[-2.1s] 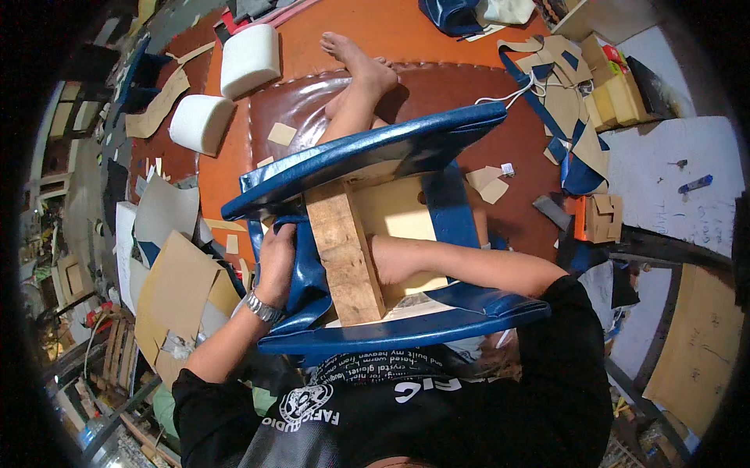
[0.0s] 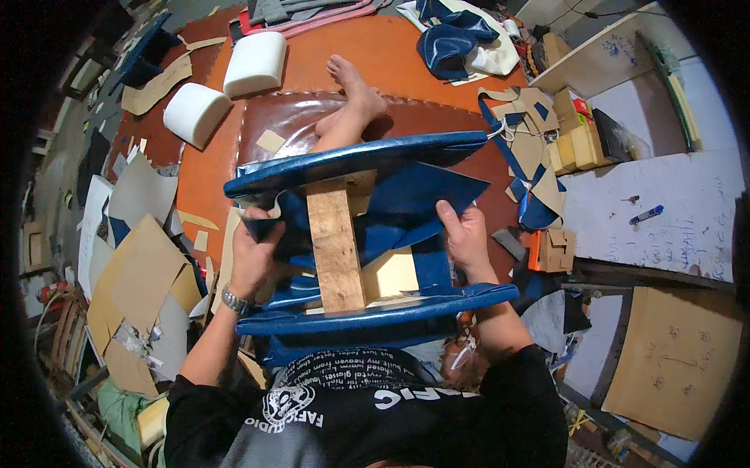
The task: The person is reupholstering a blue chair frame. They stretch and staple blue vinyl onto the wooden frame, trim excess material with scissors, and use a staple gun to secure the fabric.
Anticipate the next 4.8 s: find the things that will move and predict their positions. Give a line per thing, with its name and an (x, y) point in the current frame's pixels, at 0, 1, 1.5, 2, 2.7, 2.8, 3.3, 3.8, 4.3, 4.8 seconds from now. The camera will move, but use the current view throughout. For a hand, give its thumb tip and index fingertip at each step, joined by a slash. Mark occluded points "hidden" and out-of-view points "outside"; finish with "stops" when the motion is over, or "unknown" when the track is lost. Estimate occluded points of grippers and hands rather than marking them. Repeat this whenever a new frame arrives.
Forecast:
blue upholstered wooden chair frame: (363, 240) (367, 245) (371, 244) (368, 244) (371, 243) (371, 243) (375, 238) stops
blue vinyl sheet with beige backing: (381, 211) (356, 199) (373, 181) (364, 197) (353, 204) (353, 204) (370, 182) (371, 174) (380, 184) (387, 181)
metal scissors: hidden hidden hidden hidden (485, 309) (485, 309) (485, 309) (476, 320) (512, 275) (454, 195)
left hand: (278, 228)/(272, 217) (274, 206)/(222, 183) (351, 189)/(329, 135) (323, 167)/(322, 137) (246, 209)/(254, 203) (283, 231)/(294, 218) (365, 160)/(376, 109) (370, 157)/(366, 126) (382, 159)/(375, 131) (382, 162)/(382, 129)
right hand: (435, 208)/(429, 198) (397, 181)/(407, 175) (386, 181)/(398, 174) (403, 187)/(402, 182) (459, 302)/(461, 306) (442, 317)/(446, 319) (448, 296)/(460, 296) (450, 325)/(466, 319) (468, 268)/(486, 255) (403, 205)/(423, 200)

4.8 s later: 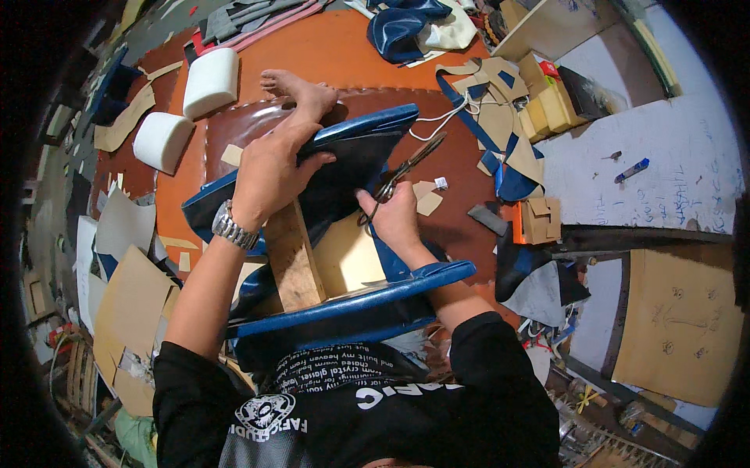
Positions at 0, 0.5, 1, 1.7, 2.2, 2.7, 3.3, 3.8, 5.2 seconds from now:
blue upholstered wooden chair frame: (328, 234) (318, 238) (328, 154) (305, 135) stops
blue vinyl sheet with beige backing: (342, 175) (504, 193) (619, 232) (350, 128) (262, 209) (190, 220) (280, 253) (255, 248) (256, 283)
metal scissors: (396, 178) (652, 221) (701, 315) (568, 263) (398, 217) (232, 226) (327, 256) (326, 360) (289, 376)
left hand: (322, 157)/(317, 125) (287, 357)/(270, 308) (298, 157)/(288, 121) (333, 233)/(348, 220) (165, 240)/(184, 213) (58, 279)/(58, 267) (239, 373)/(237, 366) (280, 316)/(271, 288) (294, 348)/(291, 323)
right hand: (362, 197)/(382, 188) (626, 203)/(615, 181) (679, 280)/(687, 254) (397, 159)/(389, 124) (375, 212)/(389, 197) (270, 203)/(293, 173) (347, 253)/(361, 245) (371, 334)/(383, 347) (332, 352)/(362, 361)

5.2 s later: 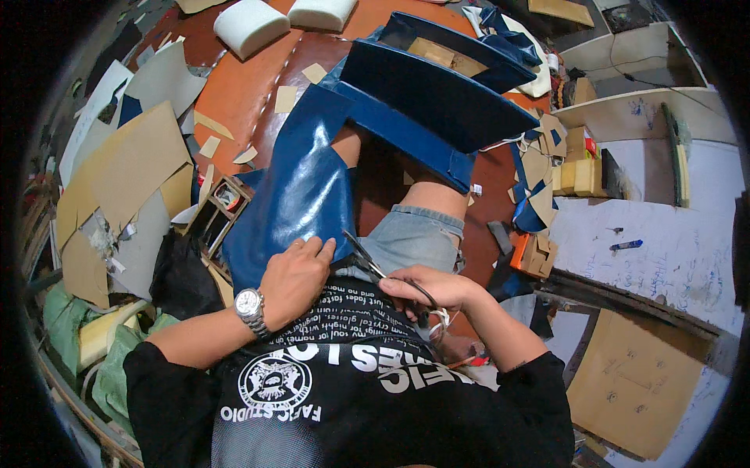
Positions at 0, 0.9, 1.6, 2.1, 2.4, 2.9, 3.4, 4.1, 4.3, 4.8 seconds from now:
blue vinyl sheet with beige backing: (299, 193) (296, 190) (290, 196) (287, 198) (283, 197) (280, 203) (284, 210) (284, 216) (284, 215) (293, 219)
metal scissors: (381, 273) (370, 260) (358, 239) (347, 219) (337, 206) (331, 195) (317, 179) (291, 164) (278, 160) (497, 252)
left hand: (322, 268)/(331, 242) (333, 271)/(337, 251) (335, 276)/(335, 258) (338, 278)/(336, 264) (341, 282)/(340, 265) (340, 283)/(340, 265) (346, 289)/(349, 269) (343, 293)/(348, 276) (339, 286)/(339, 277) (294, 141)/(291, 151)
right hand: (378, 281)/(388, 304) (359, 273)/(378, 293) (342, 255)/(368, 271) (329, 235)/(361, 253) (322, 224)/(353, 243) (311, 213)/(348, 224) (293, 197)/(327, 202) (277, 188)/(313, 178) (273, 183)/(298, 175) (477, 256)/(496, 255)

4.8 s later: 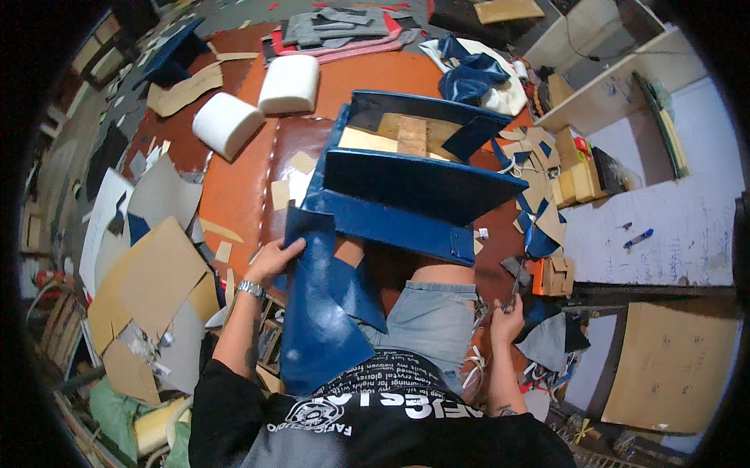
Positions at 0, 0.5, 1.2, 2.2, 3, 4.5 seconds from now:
blue upholstered wooden chair frame: (412, 175) (412, 175) (405, 243) (389, 265) stops
blue vinyl sheet with beige backing: (316, 310) (323, 271) (305, 266) (291, 245) (291, 235) (404, 241)
metal scissors: (514, 289) (493, 324) (493, 324) hidden hidden hidden
left hand: (299, 240)/(299, 246) (266, 214)/(267, 202) (265, 240)/(283, 233) (282, 237)/(278, 227) (292, 222)/(294, 232) (310, 229)/(300, 224)
right hand: (496, 300)/(514, 293) (403, 272)/(419, 255) (475, 265)/(480, 258) (386, 285)/(371, 270) (366, 271)/(356, 258) (440, 217)/(442, 214)

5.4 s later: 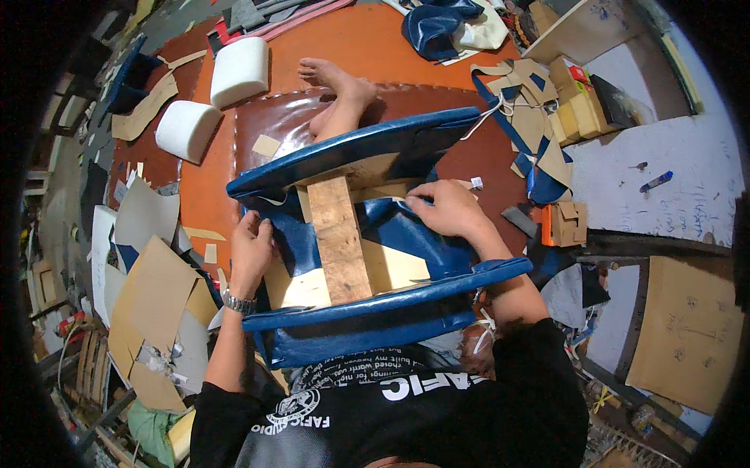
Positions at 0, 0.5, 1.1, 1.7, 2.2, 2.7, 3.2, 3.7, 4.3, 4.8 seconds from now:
blue upholstered wooden chair frame: (363, 243) (371, 242) (364, 245) (360, 249) (365, 240) (374, 238) (373, 232) (371, 233) (375, 233) (381, 239)
blue vinyl sheet with beige backing: (363, 228) (371, 234) (327, 221) (309, 220) (357, 177) (373, 191) (368, 191) (371, 183) (369, 181) (374, 174)
left hand: (269, 222)/(270, 225) (267, 225)/(271, 230) (238, 221)/(238, 215) (237, 202)/(232, 202) (238, 201)/(227, 196) (349, 175)/(338, 120) (333, 157)/(347, 127) (332, 159)/(333, 147) (328, 153)/(328, 138) (324, 147)/(327, 129)
right hand: (411, 200)/(413, 200) (389, 222)/(380, 202) (398, 205)/(415, 179) (436, 185)/(405, 167) (406, 147)/(418, 140) (401, 161)/(421, 152) (413, 177)/(415, 168) (406, 175)/(413, 169) (412, 168)/(417, 165) (414, 165)/(418, 166)

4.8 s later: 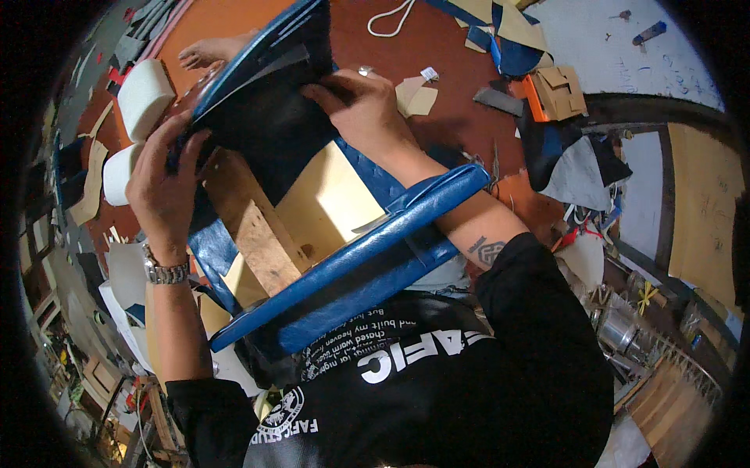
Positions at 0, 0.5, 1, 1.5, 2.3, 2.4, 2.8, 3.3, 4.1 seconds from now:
blue upholstered wooden chair frame: (311, 193) (319, 202) (319, 195) (309, 198) (305, 198) (303, 200) (301, 205) (300, 207) (292, 213)
blue vinyl sheet with beige backing: (267, 129) (259, 133) (263, 138) (275, 139) (277, 135) (276, 132) (280, 137) (269, 137) (258, 131)
yellow pneumatic staple gun: hidden hidden hidden hidden hidden hidden (509, 210) (354, 158) (320, 163)
left hand: (198, 137)/(188, 120) (190, 138)/(184, 127) (221, 144)/(218, 120) (226, 139)/(228, 111) (229, 140)/(227, 114) (231, 138)/(230, 111) (236, 136)/(234, 112) (237, 135)/(235, 115) (239, 133)/(241, 111)
right hand: (314, 92)/(323, 89) (274, 161)/(244, 146) (277, 142)/(255, 119) (461, 210)/(477, 187) (413, 242)/(419, 226) (417, 241)/(423, 225) (484, 178)/(489, 165) (400, 153)/(330, 133) (346, 137)/(304, 132)

